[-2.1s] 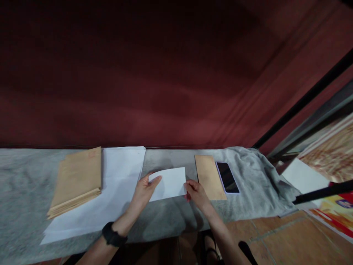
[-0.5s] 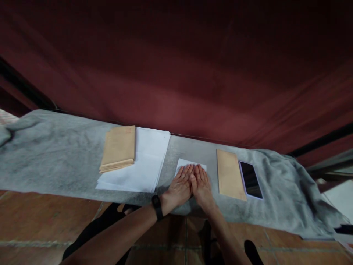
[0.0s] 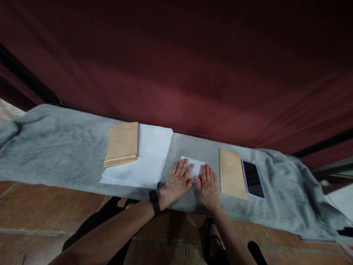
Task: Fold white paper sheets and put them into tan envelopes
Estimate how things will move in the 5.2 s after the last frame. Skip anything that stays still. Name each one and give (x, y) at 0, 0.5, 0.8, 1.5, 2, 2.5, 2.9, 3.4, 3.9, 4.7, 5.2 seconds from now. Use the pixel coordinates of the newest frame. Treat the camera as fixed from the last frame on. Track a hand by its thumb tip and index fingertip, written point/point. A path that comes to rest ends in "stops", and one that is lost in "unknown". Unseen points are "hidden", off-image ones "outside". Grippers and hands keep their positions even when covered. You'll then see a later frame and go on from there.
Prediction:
left hand: (192, 181)/(193, 166) (193, 181)/(189, 164) (193, 181)/(189, 163) (193, 181)/(194, 167) (196, 182)/(197, 168) (196, 181)/(197, 168) (194, 177)/(196, 165) (192, 176)/(190, 161) (192, 175)/(189, 161) (186, 174)/(184, 160) (181, 171)/(181, 157)

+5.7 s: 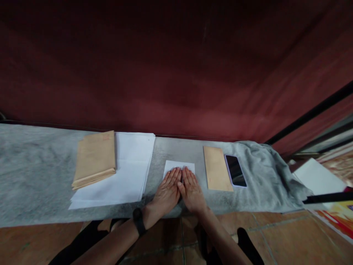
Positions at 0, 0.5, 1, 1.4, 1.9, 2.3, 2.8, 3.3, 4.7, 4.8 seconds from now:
folded white paper: (180, 170) (180, 173) (179, 175) (185, 158) (181, 171) (180, 171) (180, 172) (183, 174) stops
left hand: (177, 188)/(183, 172) (173, 185)/(169, 170) (172, 169)/(176, 164) (175, 169)/(179, 169) (177, 185)/(183, 174) (183, 186)/(186, 174) (186, 187)/(187, 173) (179, 172)/(179, 163) (179, 181)/(173, 165) (180, 183)/(173, 166)
right hand: (179, 185)/(182, 170) (184, 187)/(191, 172) (191, 183)/(189, 172) (209, 170)/(208, 161) (184, 181)/(184, 169) (188, 181)/(185, 171) (188, 177)/(190, 166) (189, 176)/(189, 165) (183, 183)/(192, 168) (184, 183)/(193, 168)

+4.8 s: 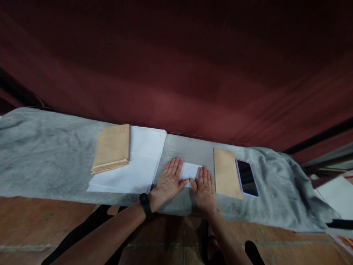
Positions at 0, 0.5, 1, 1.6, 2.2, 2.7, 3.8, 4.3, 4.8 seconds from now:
left hand: (187, 181)/(182, 163) (187, 182)/(182, 164) (186, 181)/(187, 166) (188, 187)/(191, 172) (182, 179)/(179, 163) (184, 185)/(188, 171) (193, 189)/(199, 176) (187, 182)/(188, 167) (183, 172)/(182, 161)
right hand: (191, 182)/(202, 168) (193, 183)/(203, 169) (193, 181)/(200, 167) (191, 177)/(194, 165) (195, 179)/(200, 166) (189, 186)/(195, 172) (190, 200)/(193, 185) (193, 199)/(198, 183) (195, 195)/(203, 181)

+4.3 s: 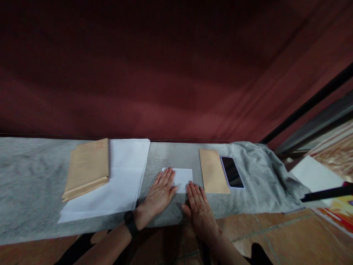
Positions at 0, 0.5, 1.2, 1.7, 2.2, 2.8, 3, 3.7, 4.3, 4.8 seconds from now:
folded white paper: (178, 180) (178, 181) (179, 179) (177, 180) (177, 184) (179, 188) (179, 189) (177, 180) (173, 183) (172, 182)
left hand: (176, 188)/(175, 173) (170, 179)/(169, 168) (176, 184)/(174, 171) (168, 175)/(170, 167) (167, 176)/(167, 175) (169, 182)/(167, 181) (168, 183)/(168, 182) (164, 186)/(168, 190) (163, 195)/(171, 196) (171, 194)/(177, 180)
right hand: (183, 205)/(187, 188) (184, 201)/(191, 184) (185, 183)/(189, 171) (185, 182)/(190, 171) (190, 182)/(188, 171) (196, 184)/(188, 173) (194, 183)/(188, 172) (198, 173)/(194, 167) (199, 176)/(194, 168) (178, 191)/(178, 178)

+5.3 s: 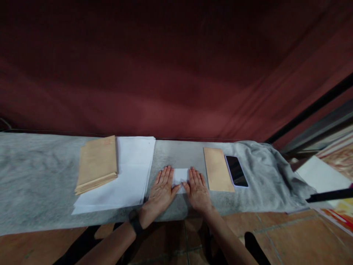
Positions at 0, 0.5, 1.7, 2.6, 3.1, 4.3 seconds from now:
folded white paper: (180, 180) (176, 181) (168, 186) (174, 194) stops
tan envelope: (98, 160) (98, 160) (92, 151) (165, 160) (168, 165) (173, 178)
left hand: (178, 186)/(173, 170) (174, 187)/(169, 171) (89, 157)/(84, 156) (174, 178)/(171, 172) (170, 179)/(166, 171) (172, 192)/(177, 167)
right hand: (185, 184)/(189, 171) (188, 186)/(193, 171) (179, 192)/(180, 178) (186, 176)/(188, 169) (186, 177)/(185, 173) (199, 171)/(199, 166)

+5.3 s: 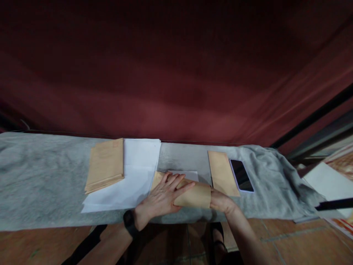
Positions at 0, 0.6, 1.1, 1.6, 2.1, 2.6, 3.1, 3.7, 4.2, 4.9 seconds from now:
folded white paper: (186, 176) (186, 176) (182, 184) (184, 181) (205, 162) (201, 170) (203, 169) hidden hidden hidden
tan envelope: (182, 191) (155, 166) (149, 163) (150, 163) (157, 170) (159, 171) (172, 176) (175, 176) (184, 165) (181, 166)
left hand: (179, 204)/(192, 185) (160, 175)/(159, 153) (154, 171)/(151, 149) (155, 171)/(153, 150) (158, 181)/(162, 156) (161, 182)/(166, 158) (172, 187)/(179, 163) (175, 186)/(182, 164) (177, 177)/(174, 157) (180, 187)/(176, 174)
right hand: (201, 194)/(198, 187) (199, 176)/(196, 174) (193, 185)/(199, 174) (199, 177)/(199, 180) (219, 167)/(217, 165) (211, 170)/(208, 170) (199, 174)/(196, 178) (200, 177)/(201, 169) (202, 176)/(201, 174) (200, 182)/(201, 178)

